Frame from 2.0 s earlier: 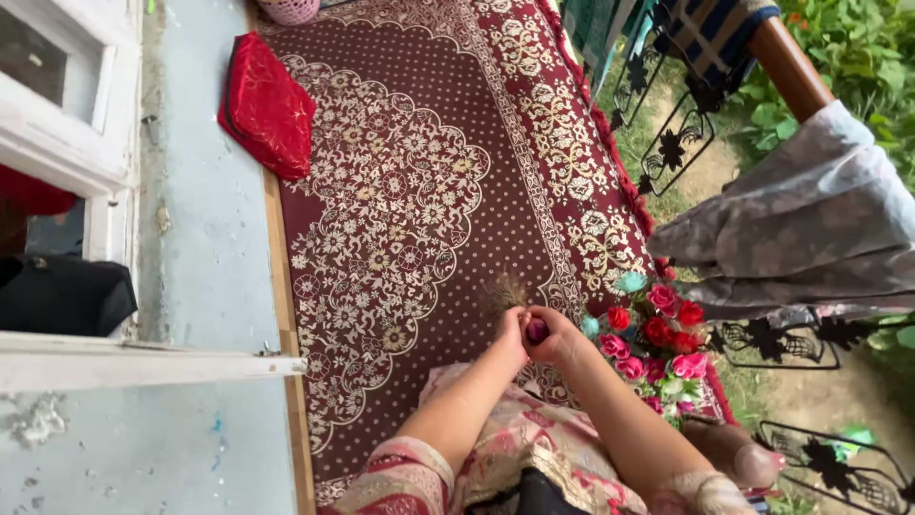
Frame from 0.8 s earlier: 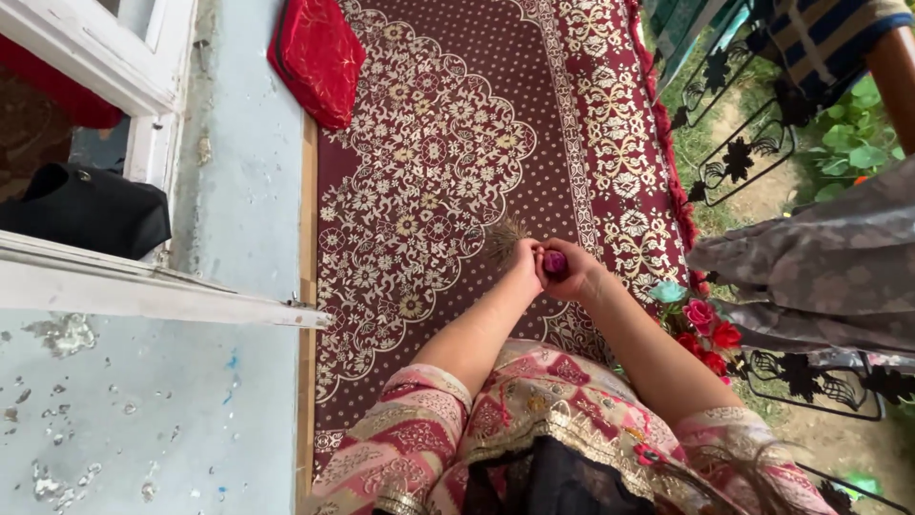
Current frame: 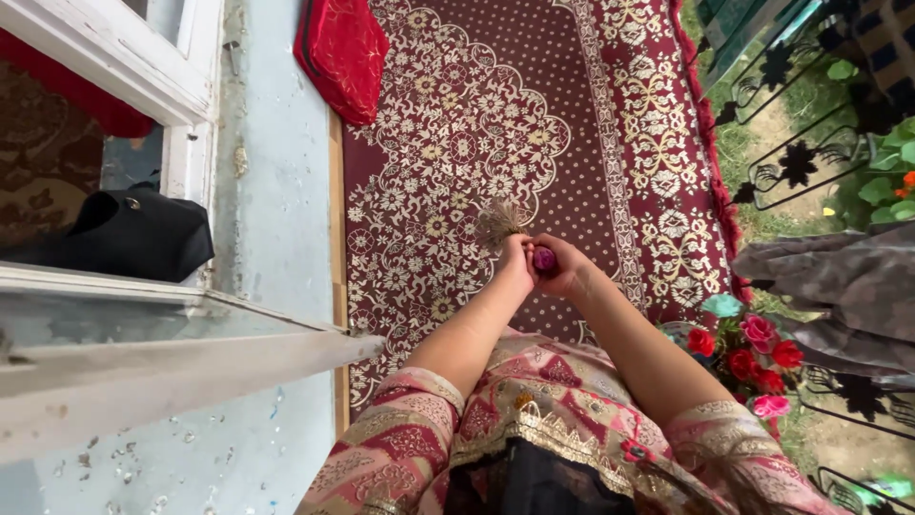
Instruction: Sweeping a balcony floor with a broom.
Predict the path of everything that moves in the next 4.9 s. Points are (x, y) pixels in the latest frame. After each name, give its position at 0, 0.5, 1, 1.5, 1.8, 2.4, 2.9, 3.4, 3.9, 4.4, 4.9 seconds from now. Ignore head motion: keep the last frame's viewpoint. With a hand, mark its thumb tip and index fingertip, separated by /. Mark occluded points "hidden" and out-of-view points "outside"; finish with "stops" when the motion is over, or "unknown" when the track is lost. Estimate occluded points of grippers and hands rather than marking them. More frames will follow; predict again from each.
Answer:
straw broom: (509, 236) (487, 189) (478, 91) (467, 16) outside outside outside outside outside outside outside
left hand: (528, 237)/(521, 245) (498, 203)/(493, 213) (491, 110)/(488, 119) (483, 22)/(487, 30) outside outside outside outside outside outside outside
right hand: (531, 238)/(529, 244) (499, 203)/(499, 208) (493, 93)/(494, 96) outside/(480, 11) outside outside outside outside outside outside outside

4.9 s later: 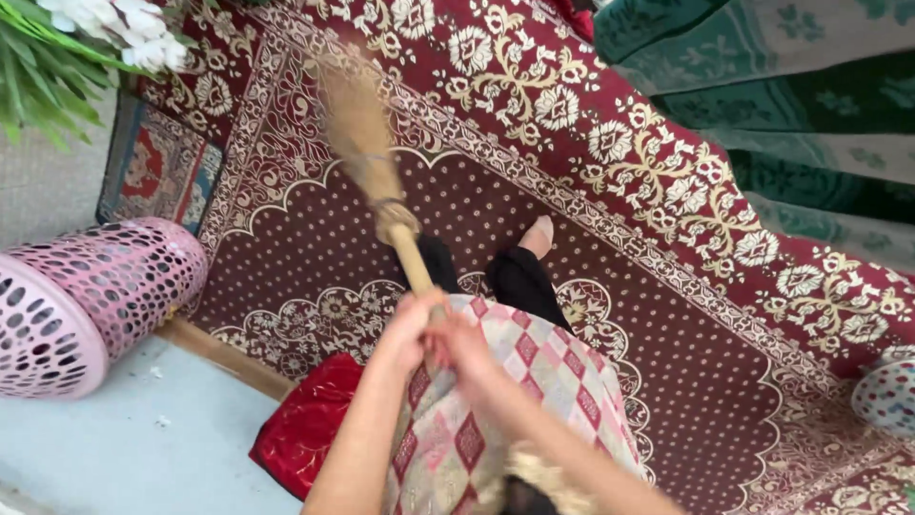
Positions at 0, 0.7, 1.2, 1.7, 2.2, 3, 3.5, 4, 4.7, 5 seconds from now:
straw broom: (395, 219) (599, 312) (515, 371) (589, 393) (895, 483) outside outside outside outside outside
left hand: (443, 296)/(443, 305) (576, 387)/(570, 386) (579, 425)/(576, 430) (596, 467)/(591, 474) (851, 513)/(832, 507) outside outside outside outside outside
right hand: (427, 328)/(431, 332) (538, 389)/(534, 398) (573, 460)/(574, 466) (587, 503)/(586, 502) outside outside outside outside outside outside

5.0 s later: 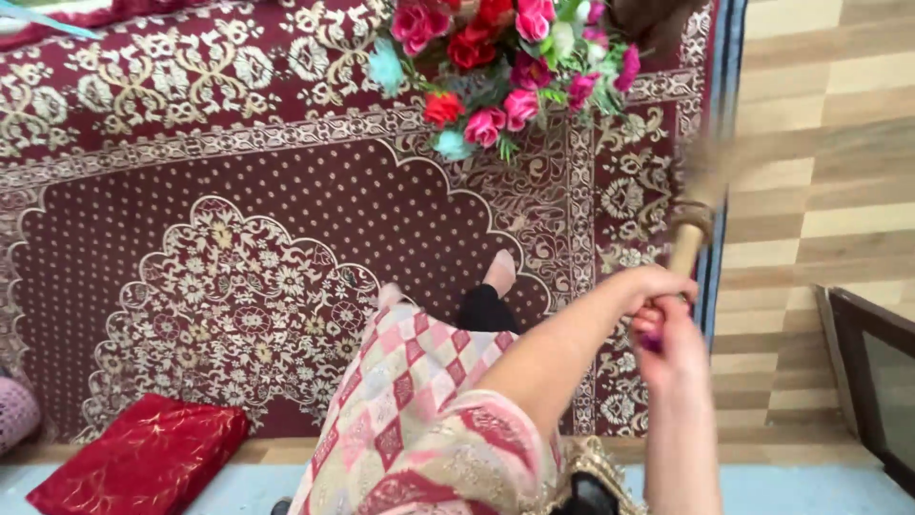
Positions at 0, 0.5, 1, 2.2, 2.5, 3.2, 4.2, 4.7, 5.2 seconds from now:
straw broom: (693, 217) (594, 153) (570, 77) (540, 125) (525, 156) (402, 168) (358, 133) (515, 201) (665, 203)
polka-dot vase with colorful flowers: (500, 64) (500, 64) (513, 38) (460, 123) (318, 168) (274, 262) stops
left hand: (697, 292)/(683, 302) (445, 130)/(442, 111) outside (377, 118)/(382, 104) (328, 165)/(326, 174) (315, 258)/(349, 254) (404, 226)/(395, 217) (503, 289)/(497, 271) (648, 279)/(638, 274)
right hand: (652, 292)/(654, 297) (569, 171)/(572, 184) (523, 96)/(522, 104) (486, 149)/(483, 155) (478, 186)/(477, 189) (359, 244)/(358, 250) (364, 242)/(376, 233) (460, 306)/(471, 303) (625, 279)/(625, 285)

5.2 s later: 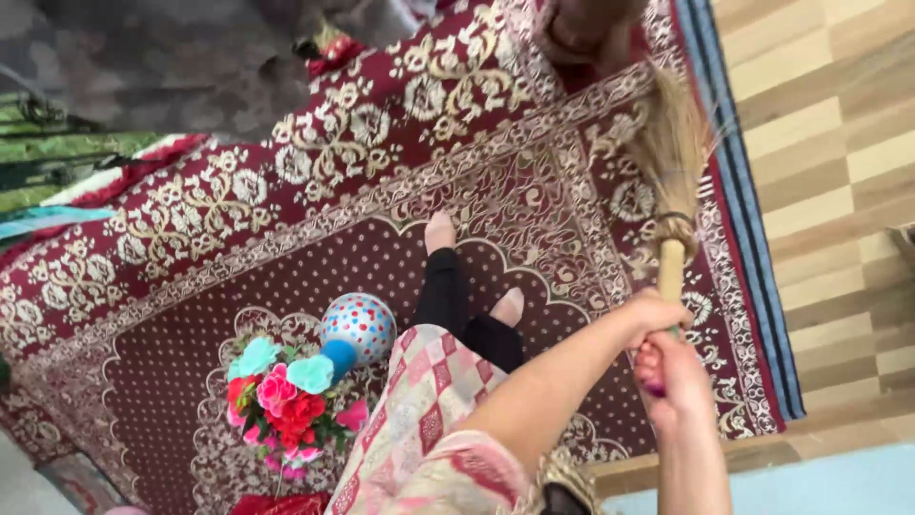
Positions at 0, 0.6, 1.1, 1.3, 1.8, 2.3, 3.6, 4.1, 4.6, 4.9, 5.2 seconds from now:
straw broom: (672, 233) outside outside outside (654, 128) (600, 227) (608, 127) (725, 61) outside (703, 217) (673, 203)
brown wooden figurine: (589, 29) (589, 29) (572, 1) (527, 23) (397, 221) (402, 259) (411, 222) stops
left hand: (680, 311)/(669, 305) (620, 64)/(599, 65) (608, 41)/(586, 44) (539, 63)/(522, 62) (426, 246)/(407, 251) (432, 287)/(424, 288) (660, 222)/(655, 233) (682, 188)/(675, 191) (670, 98)/(671, 97) (677, 319)/(681, 328) (619, 241)/(617, 251)
right hand: (650, 332)/(652, 339) (865, 30)/(853, 41) outside outside (649, 166)/(645, 177) (580, 291)/(585, 293) (643, 258)/(641, 264) (656, 167)/(659, 161) (631, 78)/(621, 83) (613, 333)/(632, 320) (607, 204)/(602, 204)

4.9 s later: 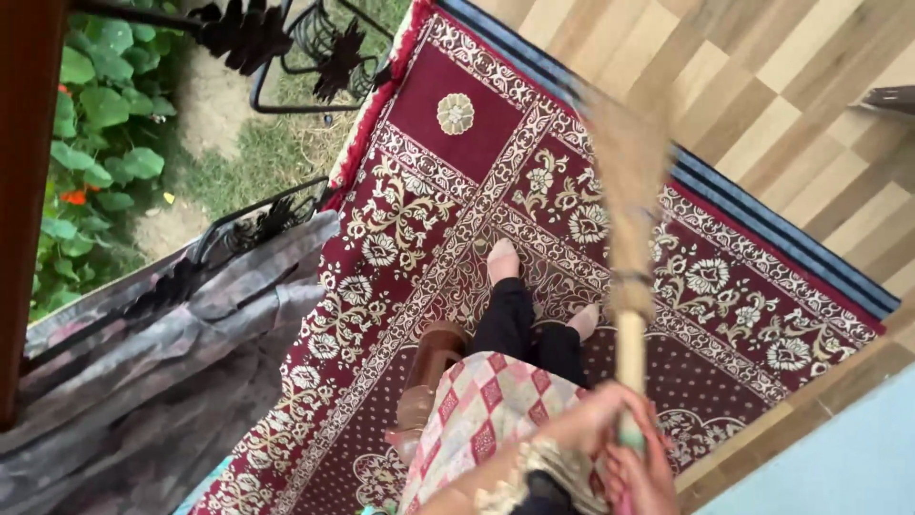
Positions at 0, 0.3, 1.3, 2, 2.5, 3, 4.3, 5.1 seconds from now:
straw broom: (629, 300) (609, 278) (464, 235) (615, 258) (810, 417) (770, 327) (725, 203) (687, 159)
maroon patterned carpet: (472, 315) (472, 315) (472, 315) (472, 315) (472, 315) (472, 315) (472, 315) (554, 185)
left hand: (642, 419)/(651, 423) (588, 323)/(593, 330) (557, 327)/(545, 330) (616, 333)/(619, 342) (769, 489)/(752, 477) (788, 442)/(764, 426) (535, 193)/(525, 198) (540, 101)/(553, 78)
right hand: (607, 439)/(623, 409) (551, 324)/(548, 323) (492, 340)/(485, 333) (604, 359)/(598, 346) (747, 493)/(734, 487) (768, 462)/(752, 445) (651, 276)/(648, 276) (631, 147)/(627, 151)

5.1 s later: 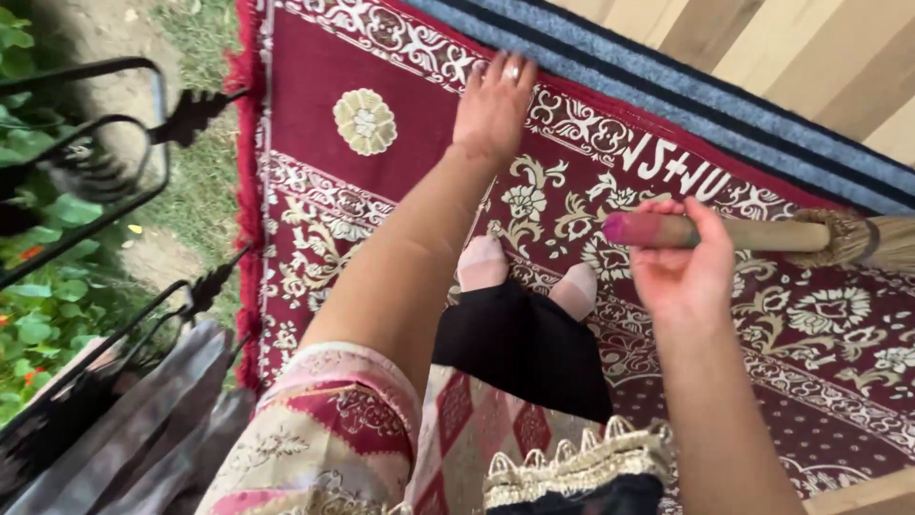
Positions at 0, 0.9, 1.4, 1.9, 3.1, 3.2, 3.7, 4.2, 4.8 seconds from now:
straw broom: (829, 237) (894, 306) (852, 396) outside outside outside outside outside outside
maroon patterned carpet: (550, 257) (510, 292) (573, 374) stops
left hand: (512, 103)/(528, 56) (439, 301)/(449, 285) (615, 417)/(611, 408) outside outside outside outside outside unknown
right hand: (695, 198)/(686, 208) (741, 265)/(740, 278) (633, 467)/(636, 463) outside outside outside outside outside outside

